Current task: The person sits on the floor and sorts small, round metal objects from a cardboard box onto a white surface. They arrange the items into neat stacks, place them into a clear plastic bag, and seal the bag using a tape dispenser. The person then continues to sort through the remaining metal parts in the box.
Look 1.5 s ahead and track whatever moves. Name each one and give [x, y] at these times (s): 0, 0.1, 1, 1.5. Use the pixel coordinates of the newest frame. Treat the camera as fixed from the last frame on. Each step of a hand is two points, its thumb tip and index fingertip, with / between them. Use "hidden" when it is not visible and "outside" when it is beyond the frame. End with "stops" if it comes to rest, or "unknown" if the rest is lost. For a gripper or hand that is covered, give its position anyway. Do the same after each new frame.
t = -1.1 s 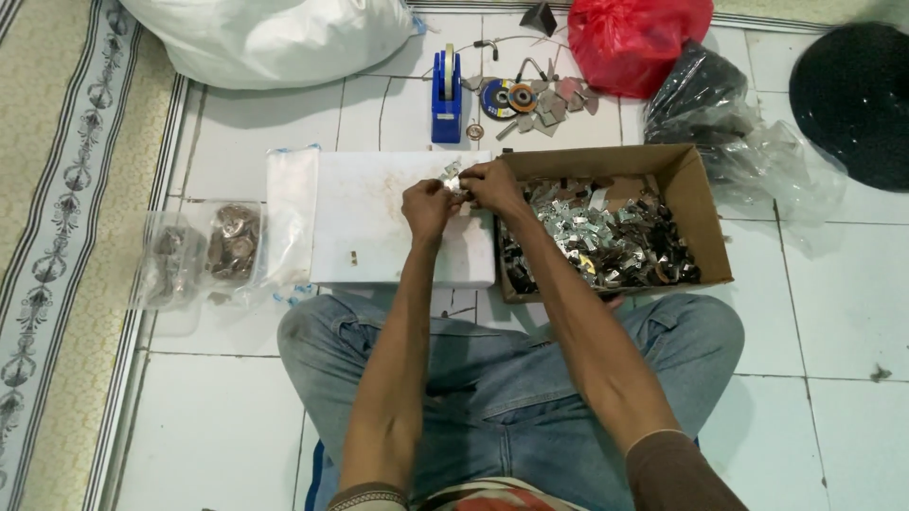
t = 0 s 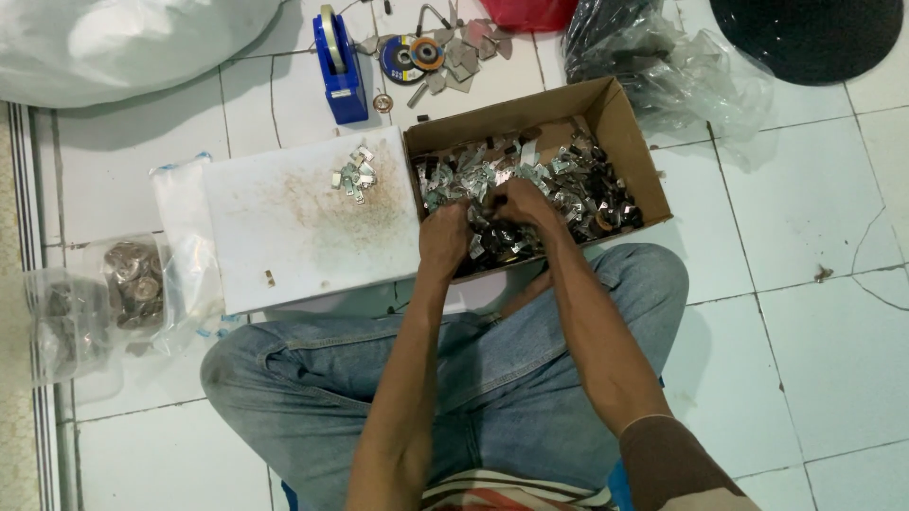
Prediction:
left hand: [460, 225]/[467, 216] [461, 225]/[466, 229] [459, 225]/[464, 237] [477, 201]/[473, 203]
right hand: [491, 223]/[485, 209] [492, 225]/[486, 214] [472, 198]/[479, 199] [472, 196]/[477, 195]

